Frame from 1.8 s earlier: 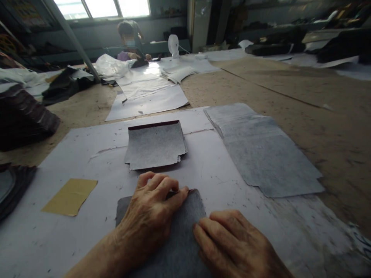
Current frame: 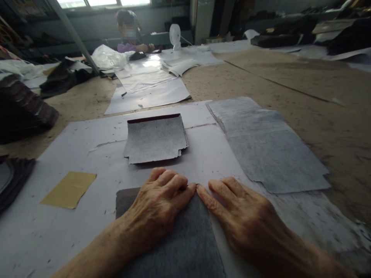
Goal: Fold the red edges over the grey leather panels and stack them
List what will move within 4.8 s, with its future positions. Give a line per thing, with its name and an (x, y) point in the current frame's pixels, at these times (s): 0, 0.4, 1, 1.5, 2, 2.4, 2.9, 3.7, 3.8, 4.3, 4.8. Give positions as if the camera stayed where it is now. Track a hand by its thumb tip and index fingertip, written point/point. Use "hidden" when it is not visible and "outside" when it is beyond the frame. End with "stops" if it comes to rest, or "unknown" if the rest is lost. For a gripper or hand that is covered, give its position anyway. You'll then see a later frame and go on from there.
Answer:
grey leather panel with red edge: (174, 241) (171, 246) (167, 247) (159, 248) (154, 246) (147, 242) (141, 244) (139, 231) (138, 230) (144, 231) (134, 237)
left hand: (185, 192)/(200, 187) (162, 193)/(181, 186) (165, 197)/(179, 190) (168, 199)/(177, 193) (142, 198)/(159, 194) (139, 197)/(155, 195) (126, 204)/(142, 195) (111, 200)/(131, 193) (103, 198)/(126, 191) (98, 207)/(109, 216) (96, 208)/(108, 216)
right hand: (220, 204)/(199, 191) (218, 203)/(198, 190) (216, 195)/(197, 191) (188, 200)/(176, 194) (186, 202)/(172, 191) (162, 206)/(156, 202) (158, 206)/(151, 198) (147, 203)/(129, 195) (148, 203)/(128, 195) (153, 201)/(124, 194) (147, 188)/(128, 188)

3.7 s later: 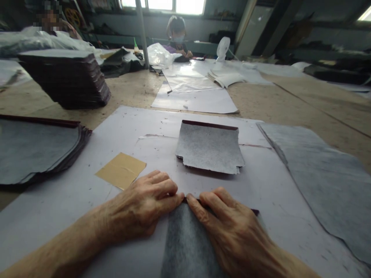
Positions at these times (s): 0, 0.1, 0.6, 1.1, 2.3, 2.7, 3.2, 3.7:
grey leather panel with red edge: (203, 249) (202, 248) (201, 249) (203, 258) (211, 251) (231, 241) (231, 247) hidden
left hand: (169, 199)/(188, 199) (161, 195)/(185, 196) (157, 202)/(164, 215) (156, 204)/(165, 217) (186, 203)/(190, 207) (194, 213)/(197, 219) (183, 199)/(181, 205) (171, 168)/(161, 178)
right hand: (208, 218)/(186, 201) (207, 217)/(184, 200) (207, 216)/(177, 197) (214, 202)/(192, 194) (201, 206)/(200, 212) (199, 211)/(198, 219) (267, 222)/(271, 240) unknown

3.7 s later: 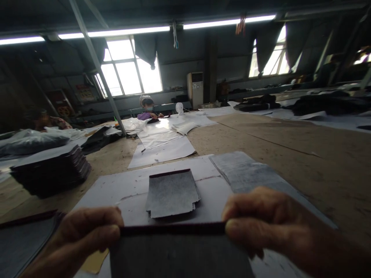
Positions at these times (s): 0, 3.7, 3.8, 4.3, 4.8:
grey leather panel with red edge: (180, 255) (171, 193) stops
grey leather panel with red edge: (261, 181) hidden (354, 200) outside outside
left hand: (119, 226)/(117, 237) (262, 219)/(262, 212) (257, 221)/(262, 226) outside (174, 257)/(176, 247)

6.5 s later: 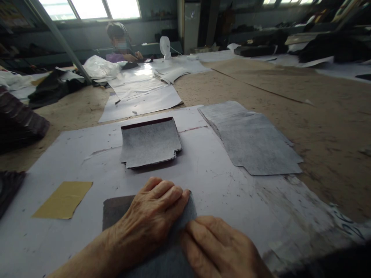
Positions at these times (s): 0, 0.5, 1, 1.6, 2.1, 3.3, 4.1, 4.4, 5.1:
grey leather panel with red edge: (157, 247) (162, 246) (155, 247) (152, 247) (148, 248) (134, 248) (129, 246) (129, 241) (132, 242)
left hand: (182, 206)/(192, 194) (176, 198)/(188, 193) (145, 203)/(165, 196) (151, 208)/(165, 200) (153, 209)/(164, 202) (127, 204)/(144, 201) (114, 205)/(130, 208) (110, 202)/(126, 204) (91, 208)/(114, 202)
right hand: (198, 243)/(181, 235) (206, 206)/(188, 198) (199, 211)/(183, 204) (206, 192)/(187, 196) (190, 188)/(173, 188) (153, 211)/(146, 204) (139, 210)/(133, 203) (138, 208)/(131, 204) (138, 208)/(121, 203)

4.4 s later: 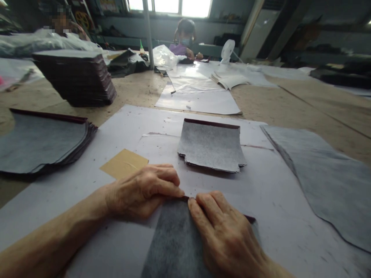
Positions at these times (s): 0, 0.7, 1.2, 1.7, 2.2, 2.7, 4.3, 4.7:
grey leather panel with red edge: (191, 247) (194, 248) (188, 246) (187, 250) (191, 257) (182, 272) (190, 219) (235, 202)
left hand: (171, 192)/(185, 202) (158, 191)/(180, 196) (150, 228)/(176, 215) (152, 229)/(174, 219) (154, 223)/(177, 215) (169, 211)/(169, 212) (165, 201)/(161, 207) unknown
right hand: (205, 215)/(187, 203) (202, 213)/(180, 198) (199, 209)/(172, 194) (202, 209)/(167, 191) (197, 207)/(195, 207) (186, 214)/(184, 220) unknown

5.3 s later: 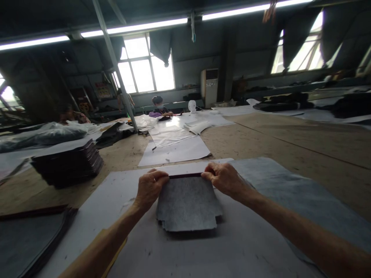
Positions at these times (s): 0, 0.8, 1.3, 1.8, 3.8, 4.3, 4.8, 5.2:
grey leather panel with red edge: (301, 199) (301, 199) (301, 199) (304, 225) hidden outside outside outside
left hand: (170, 174)/(167, 177) (167, 176)/(166, 176) (184, 200)/(183, 186) unknown
right hand: (202, 172)/(207, 175) (225, 164)/(226, 168) (316, 216)/(287, 203) (310, 233)/(291, 222) unknown

